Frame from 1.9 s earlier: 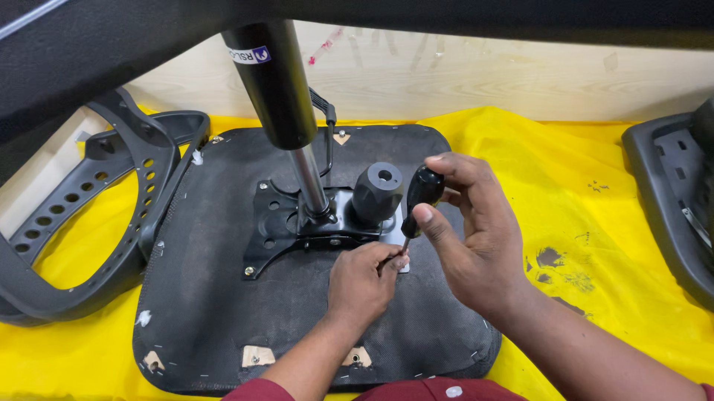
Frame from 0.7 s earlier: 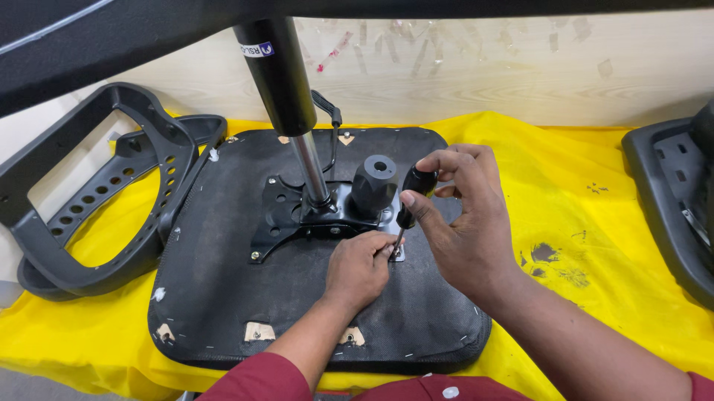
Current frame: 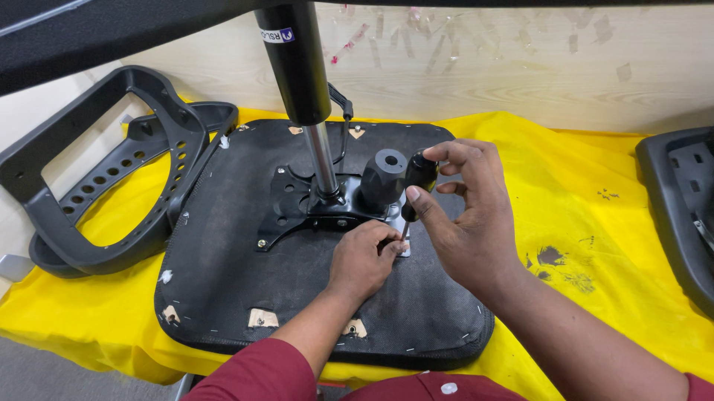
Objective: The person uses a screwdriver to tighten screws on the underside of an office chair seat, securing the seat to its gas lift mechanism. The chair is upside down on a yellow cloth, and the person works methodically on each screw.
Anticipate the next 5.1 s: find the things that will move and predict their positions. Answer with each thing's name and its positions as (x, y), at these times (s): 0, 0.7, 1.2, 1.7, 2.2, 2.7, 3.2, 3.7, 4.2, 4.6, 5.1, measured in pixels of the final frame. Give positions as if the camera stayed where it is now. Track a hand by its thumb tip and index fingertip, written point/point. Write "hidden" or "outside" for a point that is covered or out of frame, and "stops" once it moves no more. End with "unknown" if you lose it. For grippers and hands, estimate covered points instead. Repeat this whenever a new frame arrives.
right hand: (412, 196)/(430, 156) (415, 194)/(435, 158) (430, 187)/(437, 160) (440, 182)/(439, 150) (433, 185)/(439, 153) (413, 193)/(443, 164) (416, 187)/(445, 155) (439, 177)/(435, 145) (430, 185)/(437, 152) (420, 189)/(434, 163) (408, 190)/(441, 160)

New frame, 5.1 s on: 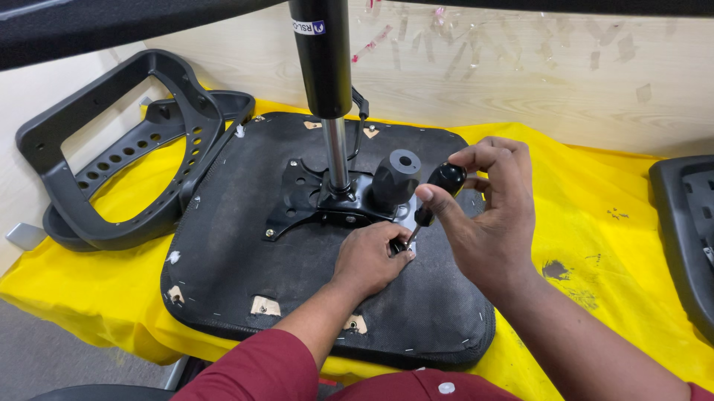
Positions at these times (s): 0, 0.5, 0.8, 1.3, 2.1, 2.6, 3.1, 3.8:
right hand: (422, 190)/(458, 163) (436, 184)/(459, 156) (458, 181)/(460, 153) (437, 190)/(460, 167) (464, 186)/(459, 152) (450, 184)/(462, 160) (438, 189)/(461, 164) (468, 182)/(466, 158)

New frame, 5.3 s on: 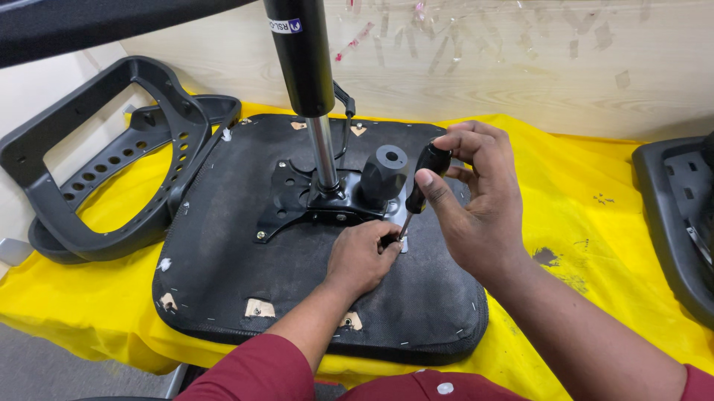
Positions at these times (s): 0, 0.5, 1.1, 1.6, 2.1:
right hand: (422, 178)/(440, 147) (421, 181)/(443, 148) (430, 177)/(430, 145) (417, 178)/(441, 141) (436, 176)/(441, 147)

